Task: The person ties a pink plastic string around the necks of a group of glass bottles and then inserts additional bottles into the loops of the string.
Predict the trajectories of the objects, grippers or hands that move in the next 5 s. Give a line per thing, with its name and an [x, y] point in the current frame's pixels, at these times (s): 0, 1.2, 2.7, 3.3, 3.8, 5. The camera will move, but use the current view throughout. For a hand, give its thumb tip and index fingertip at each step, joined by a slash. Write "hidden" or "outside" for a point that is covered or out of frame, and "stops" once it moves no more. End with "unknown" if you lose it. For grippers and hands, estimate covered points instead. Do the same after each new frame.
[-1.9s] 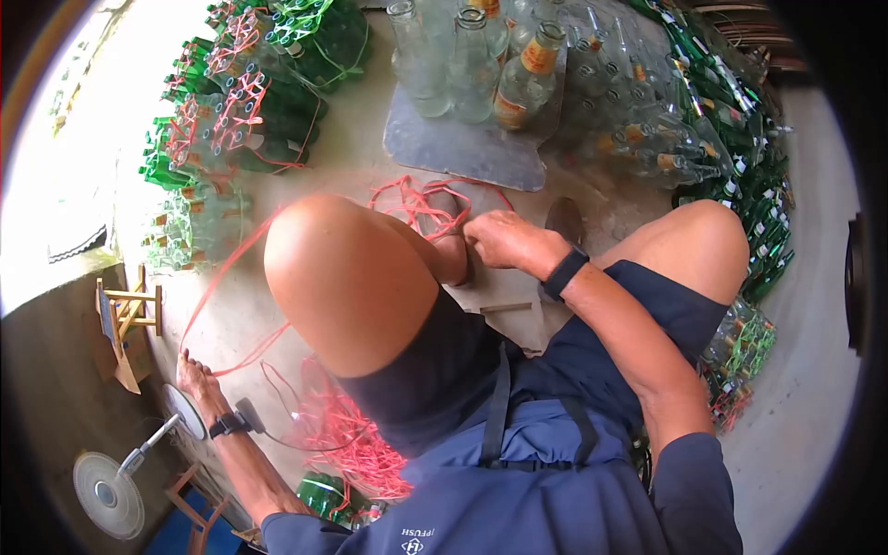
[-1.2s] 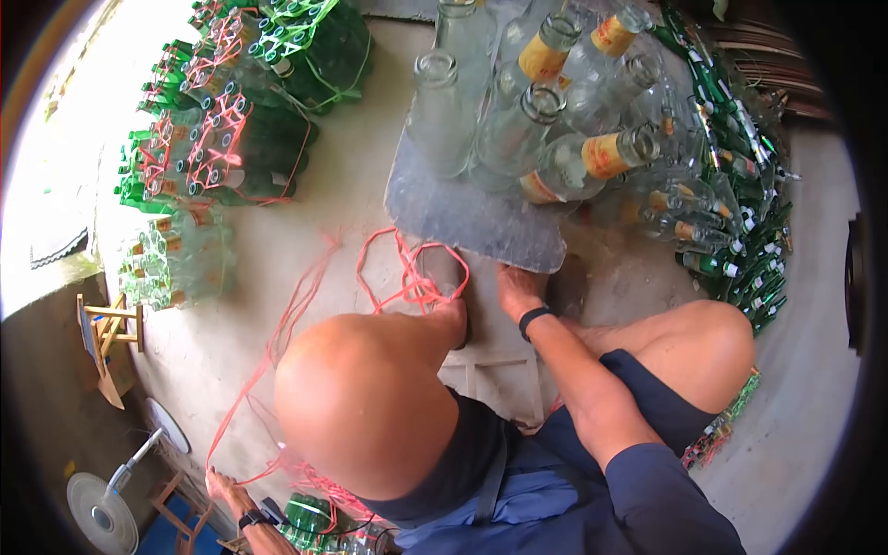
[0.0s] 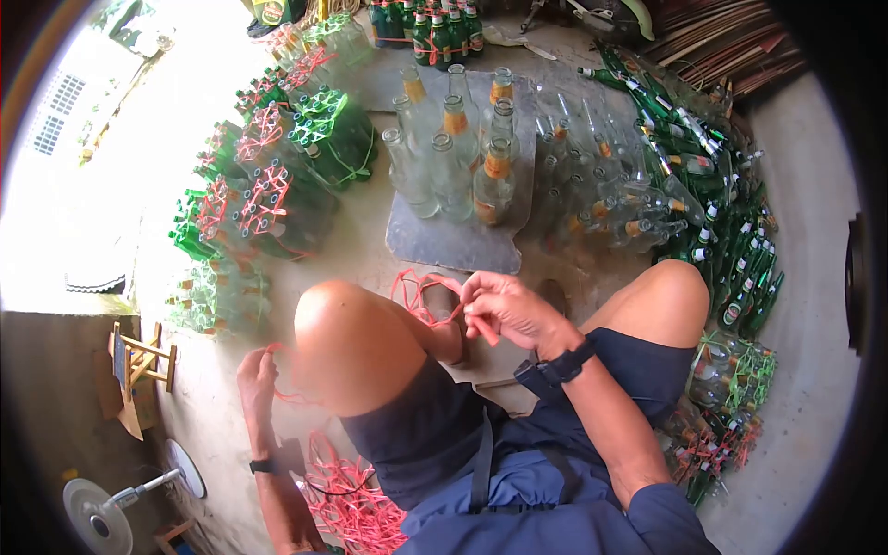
pink plastic string: [413, 294] [448, 322] [549, 246] [488, 67] [482, 75] [517, 160]
left hand: [262, 352]/[265, 351] [346, 299]/[372, 288] [479, 245]/[490, 269] [319, 96]/[334, 101] [365, 107]/[371, 114] [400, 211]/[402, 217]
right hand: [468, 310]/[463, 304] [546, 353]/[542, 358] [600, 262]/[598, 280] [626, 92]/[622, 110] [542, 84]/[540, 95] [519, 181]/[526, 186]

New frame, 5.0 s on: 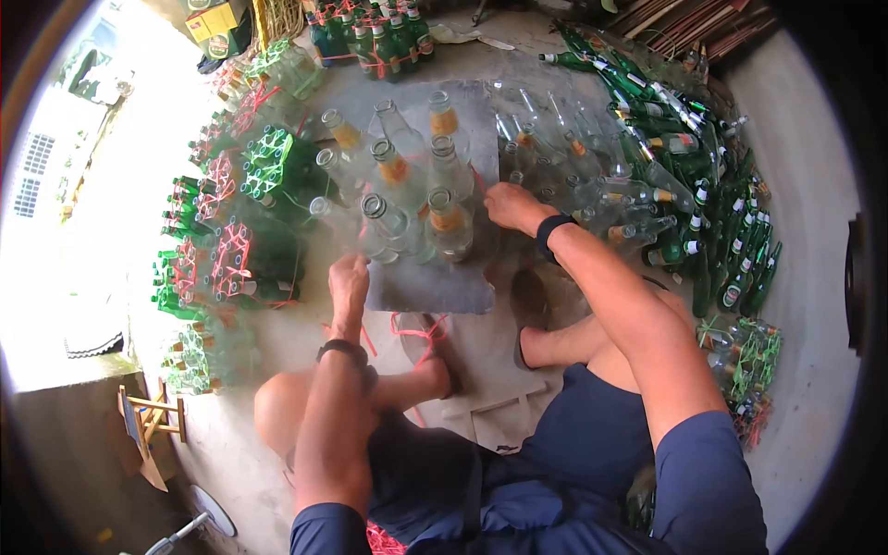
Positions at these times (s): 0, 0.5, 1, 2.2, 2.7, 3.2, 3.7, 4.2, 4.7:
pink plastic string: [479, 180] [500, 184] [499, 163] [491, 184] [490, 187] [485, 189] [498, 216] [496, 239] [474, 258]
left hand: [361, 258]/[365, 261] [372, 266]/[381, 267] [378, 274]/[384, 272] [403, 275]/[408, 272] [408, 276]/[419, 274] [430, 280]/[440, 278] [441, 274]/[450, 273] [462, 265]/[474, 264] [467, 256]/[478, 259]
right hand: [484, 205]/[492, 207] [517, 209]/[522, 216] [515, 177]/[522, 192] [511, 218]/[523, 217] [506, 218]/[511, 226] [486, 205]/[490, 225] [510, 245]/[516, 267] [508, 289]/[517, 309] [493, 311]/[504, 326]

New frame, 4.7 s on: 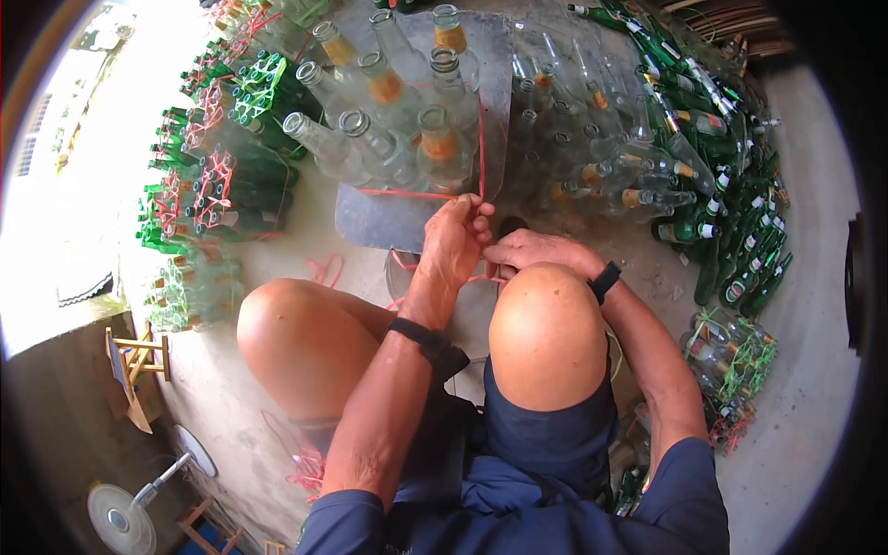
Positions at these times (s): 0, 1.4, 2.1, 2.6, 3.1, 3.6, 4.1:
pink plastic string: [472, 197] [461, 196] [462, 198] [462, 204] [454, 194] stops
left hand: [464, 195]/[476, 199] [483, 196]/[484, 197] [473, 193]/[476, 200] [467, 203]/[466, 215] [451, 196]/[452, 202] stops
right hand: [487, 259]/[497, 277] [487, 175]/[500, 195] [485, 183]/[482, 191] [484, 201]/[488, 208] [484, 176]/[490, 176] [488, 214]/[499, 217] [473, 200]/[476, 183]

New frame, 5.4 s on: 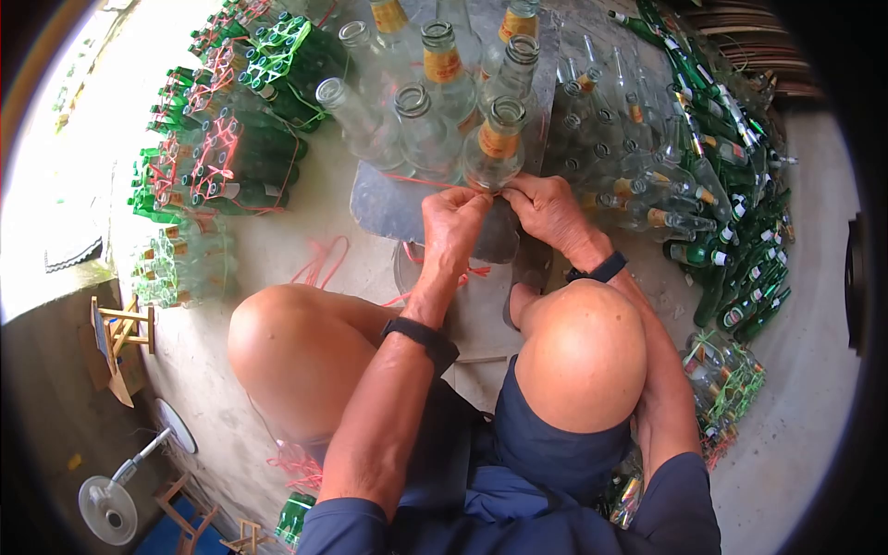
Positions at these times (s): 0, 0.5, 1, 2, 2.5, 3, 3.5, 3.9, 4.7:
left hand: [487, 194]/[485, 201] [483, 196]/[480, 203] [488, 199]/[489, 200] [496, 210]/[499, 221] [480, 214]/[489, 223] [480, 210]/[486, 217] [481, 206]/[483, 204] [493, 211]/[490, 204] [493, 205]/[492, 202]
right hand: [508, 190]/[504, 190] [512, 188]/[504, 183] [507, 211]/[515, 226] [497, 199]/[496, 211] stops

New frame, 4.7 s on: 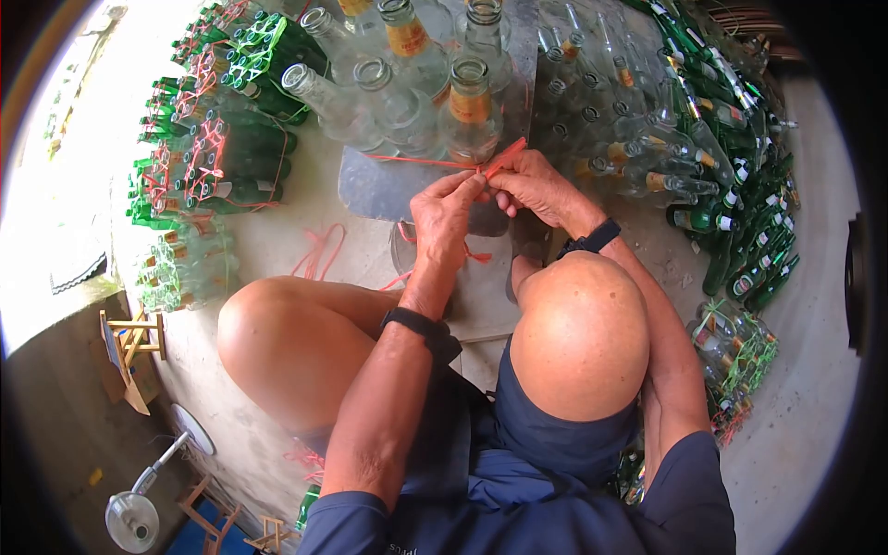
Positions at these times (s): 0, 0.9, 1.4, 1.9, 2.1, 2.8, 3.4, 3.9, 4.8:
left hand: [480, 177]/[479, 174] [473, 171]/[470, 172] [477, 171]/[477, 178] [478, 174]/[473, 177] [479, 174]/[476, 177] [480, 176]/[473, 176] [482, 179]/[477, 178] [464, 175]/[464, 175] [463, 180]/[463, 192]
right hand: [484, 176]/[480, 184] [486, 172]/[482, 174] [488, 175]/[483, 175] [488, 171]/[482, 178] [490, 173]/[483, 178] [487, 172]/[484, 183] [493, 167]/[488, 182] [504, 151]/[495, 166] [497, 164]/[492, 167]

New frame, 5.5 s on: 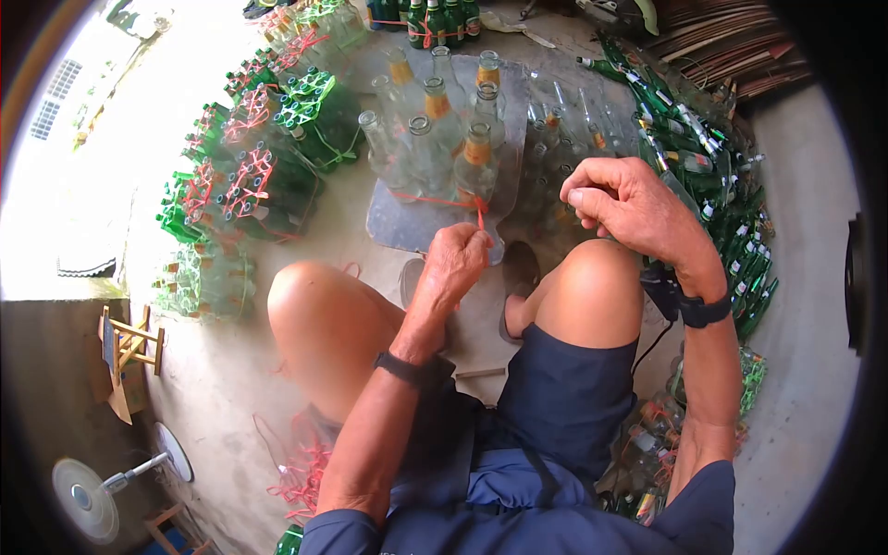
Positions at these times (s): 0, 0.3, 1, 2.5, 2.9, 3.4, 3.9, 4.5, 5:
pink plastic string: [476, 205] [480, 207] [471, 224] stops
clear unlabelled glass bottle: [431, 164] [431, 164] [431, 164] [427, 170] [425, 177] stops
clear unlabelled glass bottle: [448, 76] [448, 76] [448, 76] [449, 75] [449, 76] [453, 74] [450, 71] [442, 56] [442, 56]
left hand: [481, 235]/[487, 248] [485, 249]/[489, 267] [429, 202]/[426, 168] [436, 158]/[425, 149] [431, 165]/[423, 152] stops
right hand: [575, 195]/[575, 206] [560, 291]/[554, 284] [536, 115]/[535, 104] [441, 68]/[456, 52] [445, 65]/[457, 48] [454, 62]/[456, 48] [450, 66]/[455, 41] [418, 104]/[442, 91] [423, 124]/[431, 110]

